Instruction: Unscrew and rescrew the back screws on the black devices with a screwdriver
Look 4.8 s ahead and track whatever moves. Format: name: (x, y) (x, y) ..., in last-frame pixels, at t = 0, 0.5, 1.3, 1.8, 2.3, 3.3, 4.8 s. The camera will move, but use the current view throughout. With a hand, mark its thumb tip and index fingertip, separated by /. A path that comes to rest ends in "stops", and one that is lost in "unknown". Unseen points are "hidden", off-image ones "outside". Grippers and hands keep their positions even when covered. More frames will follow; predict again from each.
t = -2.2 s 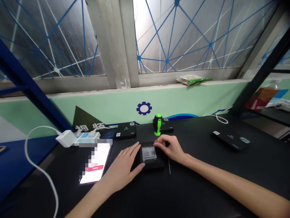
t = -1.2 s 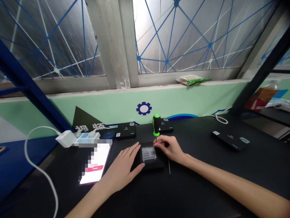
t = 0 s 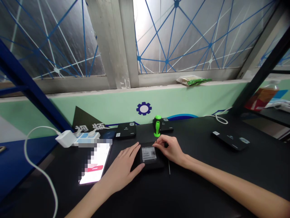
lime green and black screwdriver: (157, 136) (161, 134) (167, 127) (168, 134) (174, 142) (178, 150) (175, 150)
dark green screwdriver: (169, 161) (169, 161) (169, 161) (169, 161) (169, 161) (169, 161) (170, 153)
right hand: (153, 144)/(157, 146) (157, 142)/(158, 144) (166, 131)/(164, 130) (163, 131)/(164, 136) (170, 136)/(167, 128) (169, 139)/(168, 134) (164, 146)/(175, 151)

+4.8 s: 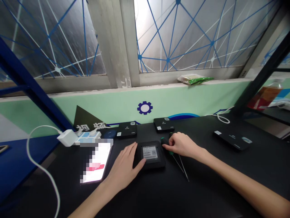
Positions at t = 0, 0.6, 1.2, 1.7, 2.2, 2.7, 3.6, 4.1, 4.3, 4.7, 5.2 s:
black device with white labels: (151, 155) (151, 159) (151, 160) (152, 164) (151, 164) (150, 164) (152, 164) (152, 164) (152, 164) (152, 165) (151, 168)
dark green screwdriver: (171, 153) (172, 130) (166, 132) (165, 132) (164, 134) (153, 130) (156, 128) (156, 129) (156, 131) (155, 132) (155, 134)
left hand: (145, 159)/(138, 144) (143, 158)/(141, 147) (144, 159)/(143, 149) (145, 162)/(147, 152) (148, 185)/(151, 152) (147, 185)/(150, 151) (156, 180)/(151, 148) (154, 173)/(151, 148) (152, 169)/(151, 148) (152, 169)/(150, 149) (154, 189)/(150, 150)
right hand: (165, 145)/(176, 151) (171, 125)/(175, 131) (167, 131)/(166, 130) (166, 131)/(166, 129) (165, 132)/(164, 130) (151, 131)/(153, 129) (147, 115)/(154, 119) (151, 113)/(155, 118) (151, 114)/(155, 119) (151, 117)/(154, 120) (150, 119)/(153, 122)

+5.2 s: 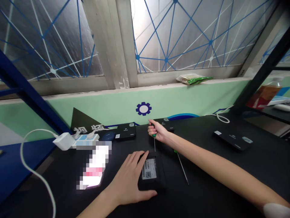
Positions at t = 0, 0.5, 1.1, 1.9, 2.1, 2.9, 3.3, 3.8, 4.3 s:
black device with white labels: (151, 171) (149, 170) (148, 164) (147, 164) (147, 164) (146, 164) (146, 155) (144, 159) (144, 162)
dark green screwdriver: (154, 136) (155, 132) (158, 139) (163, 144) (166, 148) hidden hidden (162, 148) (162, 148)
left hand: (154, 194)/(150, 153) (152, 190)/(150, 152) (149, 174)/(142, 148) (147, 172)/(142, 147) (146, 171)/(142, 147) (140, 160)/(137, 150) (138, 154)/(135, 143) (143, 168)/(144, 151) (139, 162)/(140, 150)
right hand: (149, 120)/(152, 123) (152, 114)/(155, 118) (151, 121)/(161, 132) (154, 135)/(152, 131) (156, 141)/(151, 138) (158, 184)/(146, 148) (157, 165)/(148, 140) (159, 168)/(148, 159) (159, 171)/(150, 163)

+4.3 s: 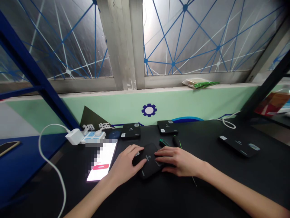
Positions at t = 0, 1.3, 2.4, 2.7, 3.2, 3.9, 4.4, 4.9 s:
black device with white labels: (149, 160) (149, 152) (149, 136) (149, 133) (148, 130) stops
dark green screwdriver: (167, 148) (171, 160) stops
left hand: (144, 160)/(146, 149) (142, 164)/(143, 163) (140, 164)/(138, 169) (140, 161)/(140, 165) (141, 163)/(141, 166) stops
right hand: (163, 170)/(155, 161) (168, 151)/(167, 146) (153, 145)/(148, 137) (152, 139)/(148, 133) (151, 135)/(147, 129) (163, 133)/(166, 126) (163, 134)/(167, 129) (162, 133)/(168, 124)

